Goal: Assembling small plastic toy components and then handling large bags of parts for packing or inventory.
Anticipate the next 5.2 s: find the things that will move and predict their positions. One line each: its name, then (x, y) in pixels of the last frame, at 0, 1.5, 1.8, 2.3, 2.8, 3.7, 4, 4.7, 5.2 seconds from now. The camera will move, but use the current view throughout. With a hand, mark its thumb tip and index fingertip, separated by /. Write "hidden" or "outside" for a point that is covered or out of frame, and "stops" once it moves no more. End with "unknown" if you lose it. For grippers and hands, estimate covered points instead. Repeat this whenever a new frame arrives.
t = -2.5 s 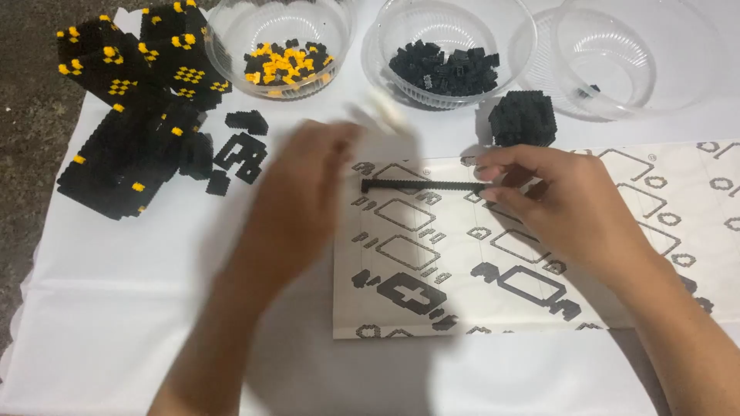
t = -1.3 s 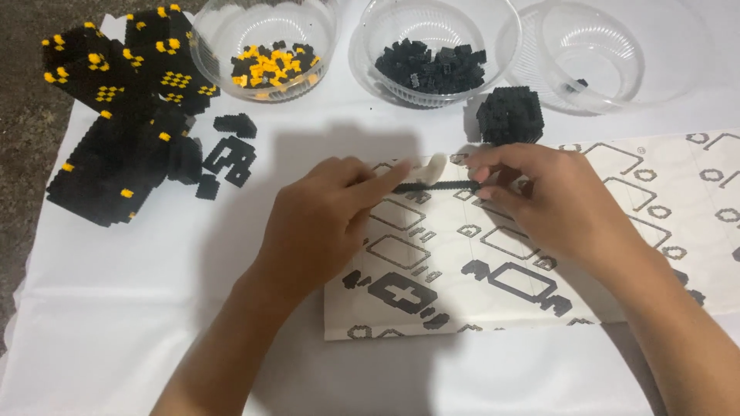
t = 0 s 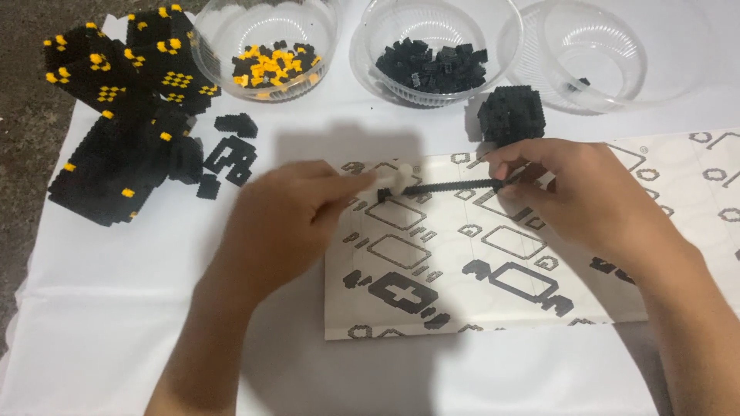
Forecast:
small white plastic hammer: (361, 188) (327, 148) (316, 151) (302, 174) stops
long black brick strip: (439, 187) (421, 192) (419, 201) (419, 191) (415, 199) (418, 205) (418, 186) (429, 149) (422, 145)
left hand: (344, 194)/(374, 174) (326, 153)/(336, 136) (326, 155)/(324, 131) (393, 198)/(403, 181) (390, 201)/(401, 190) (395, 210)/(406, 187) (387, 191)/(402, 170) (371, 165)/(371, 135) (360, 160)/(358, 131)
right hand: (517, 193)/(501, 188) (471, 210)/(469, 187) (477, 206)/(471, 187) (510, 129)/(523, 98) (506, 149)/(520, 85) (492, 142)/(518, 93) (475, 174)/(463, 159) (504, 143)/(485, 132) (505, 153)/(497, 129)

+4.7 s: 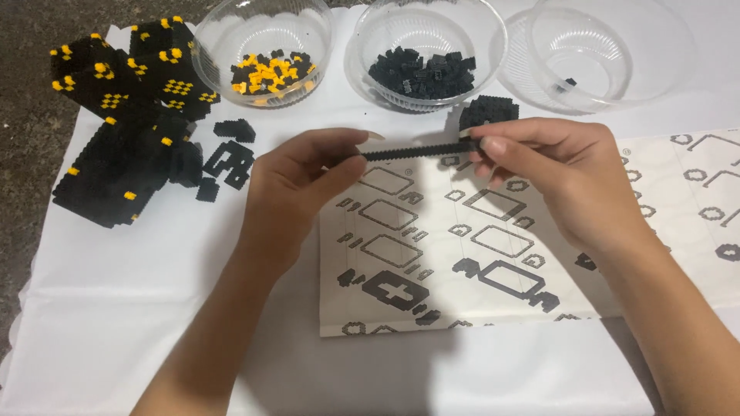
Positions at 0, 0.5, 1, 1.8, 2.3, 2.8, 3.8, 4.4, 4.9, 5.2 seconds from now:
long black brick strip: (416, 151) (410, 148) (371, 176) (331, 197) (297, 82) (282, 65) (361, 212) (372, 221) stops
small oblong black brick: (570, 82) (570, 82) (570, 82) (570, 82) (570, 82) (570, 82) (579, 25) (462, 172) (489, 150) (628, 58)
tiny black brick: hidden hidden hidden hidden hidden hidden hidden (455, 182) (478, 145) (362, 91)
left hand: (362, 168)/(363, 139) (352, 162)/(350, 135) (390, 196)/(387, 154) (406, 204)/(412, 183) (327, 76)/(336, 68) (370, 116)/(377, 131) (335, 244)/(316, 271) (461, 202)/(468, 150) (433, 158)/(444, 135) (369, 98)/(373, 87)
right hand: (487, 146)/(471, 136) (489, 155)/(482, 132) (455, 189)/(456, 175) (433, 213)/(444, 207) (461, 173)/(454, 160) (576, 81)/(583, 78) (575, 42)/(585, 18) (465, 188)/(460, 156) (493, 171)/(479, 146) (632, 68)/(622, 49)

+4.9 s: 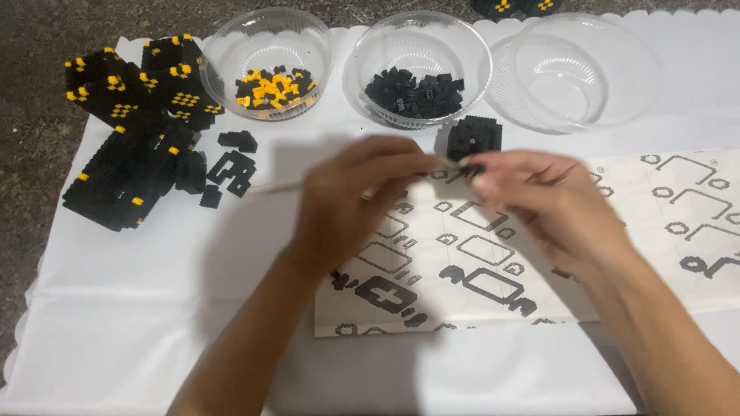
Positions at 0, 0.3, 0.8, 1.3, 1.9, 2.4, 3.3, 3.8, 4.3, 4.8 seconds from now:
long black brick strip: (367, 230) (367, 230) (367, 230) (397, 238) (399, 207) (414, 193) (373, 157) (390, 155) (389, 182) (388, 192)
small oblong black brick: (473, 170) (599, 89) (556, 106) stops
tiny black brick: (462, 165) (361, 116) (328, 104) (326, 103) hidden hidden (468, 172) (454, 187) (456, 186) (450, 195)
left hand: (422, 177)/(432, 158) (367, 123)/(371, 113) (335, 107)/(339, 99) (331, 107)/(338, 97) (408, 195)/(418, 198) (389, 204)/(400, 206) (368, 173)/(396, 126) (401, 170)/(416, 101) (412, 181)/(439, 157) (429, 191)/(444, 171)
right hand: (477, 188)/(465, 165) (602, 98)/(593, 81) (457, 181)/(431, 164) (447, 232)/(430, 211) (406, 243)/(386, 225) (444, 211)/(434, 171) (474, 186)/(467, 171) (464, 194)/(454, 189) (466, 193)/(454, 181) (463, 203)/(454, 191)

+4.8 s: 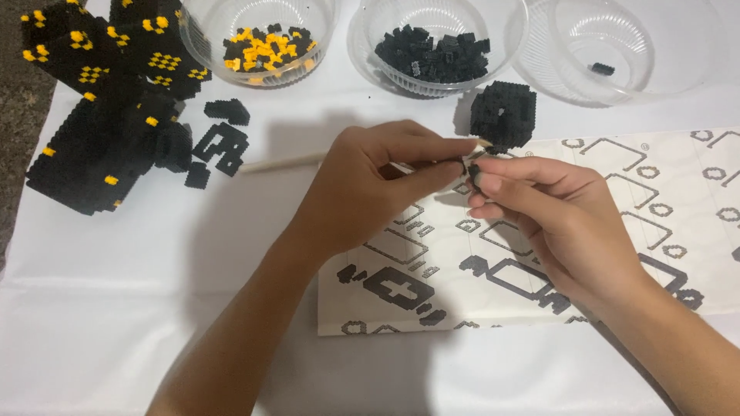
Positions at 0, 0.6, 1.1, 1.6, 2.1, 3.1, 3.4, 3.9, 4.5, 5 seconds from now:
small white plastic hammer: (296, 162) (296, 162) (296, 162) (296, 162) (296, 162) (296, 162) (296, 162) (311, 157) (412, 218) (412, 220)
long black brick strip: (405, 170) (409, 167) (411, 167) (409, 168) (406, 170) (411, 187) (422, 192) (371, 207) stops
tiny black brick: (474, 174) (475, 172) (475, 172) (471, 173) (471, 176) (441, 199) stops
left hand: (453, 169)/(473, 145) (460, 170)/(474, 157) (461, 170)/(476, 155) (459, 170)/(474, 156) (460, 171)/(472, 163) (430, 196)/(437, 194) (421, 184)/(414, 164) (266, 160)/(283, 173) (372, 270)/(382, 237) (368, 280)/(382, 234)
right hand: (490, 184)/(479, 170) (494, 182)/(481, 170) (491, 183)/(479, 172) (489, 184)/(478, 173) (486, 188)/(475, 172) (449, 214)/(455, 169) (453, 213)/(451, 190) (457, 216)/(455, 203) (460, 217)/(460, 209) (459, 217)/(459, 209)

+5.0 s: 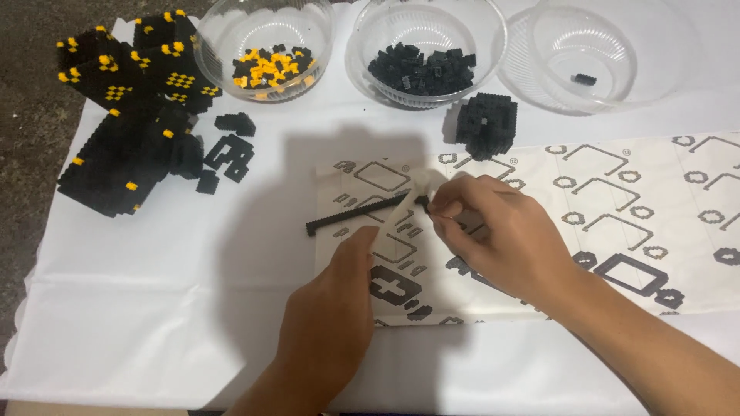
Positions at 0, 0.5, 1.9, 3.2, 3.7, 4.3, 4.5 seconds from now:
small white plastic hammer: (392, 220) (371, 211) (384, 223) hidden (285, 181) stops
long black brick strip: (364, 210) (364, 210) (363, 211) (370, 218) (377, 211) (400, 208) (399, 209)
tiny black brick: (425, 205) (426, 205) (426, 206) (432, 221) (425, 213) (456, 219) (456, 227)
left hand: (359, 277)/(373, 234) (348, 262)/(355, 223) (361, 269)/(367, 227) (371, 161)/(381, 132) (370, 230)/(385, 202) (397, 219)/(417, 197) (398, 217)/(416, 196)
right hand: (442, 218)/(443, 211) (445, 218)/(441, 210) (442, 220)/(439, 216) (428, 234)/(420, 186) (427, 229)/(426, 188) (631, 32)/(636, 32) (698, 5)/outside

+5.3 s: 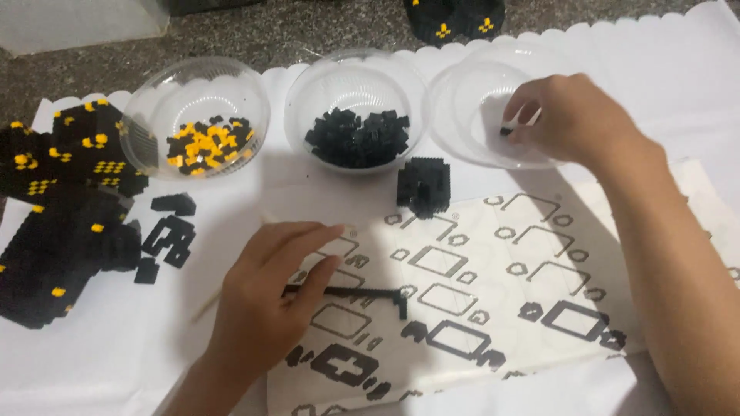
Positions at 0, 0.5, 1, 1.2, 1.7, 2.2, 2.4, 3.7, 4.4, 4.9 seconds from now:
long black brick strip: (341, 292) (345, 290) (337, 302) (343, 306) (379, 289) (341, 266) (351, 268) (352, 266) (353, 267) (316, 318)
small oblong black brick: (506, 132) (494, 128) (476, 122) (405, 252) (396, 264) (390, 261) (386, 266) (379, 274) (374, 279) (376, 286)
tiny black brick: (402, 310) (407, 307) (402, 320) (398, 324) (398, 303) (369, 271) (369, 275) hidden hidden hidden
left hand: (331, 258)/(337, 228) (329, 256)/(336, 229) (319, 255)/(329, 232) (336, 270)/(344, 244) (378, 291)/(388, 272) (346, 282)/(359, 252) (358, 280)/(364, 258) (360, 278)/(367, 261) (359, 279)/(367, 269) (311, 266)/(303, 235)
right hand: (524, 133)/(509, 127) (523, 135)/(507, 142) (485, 120)/(459, 115) (423, 260)/(422, 273) (413, 278)/(398, 256) (398, 273)/(396, 251) (388, 273)/(384, 257) (398, 275)/(391, 277) (386, 285)/(384, 255) (383, 296)/(381, 275)

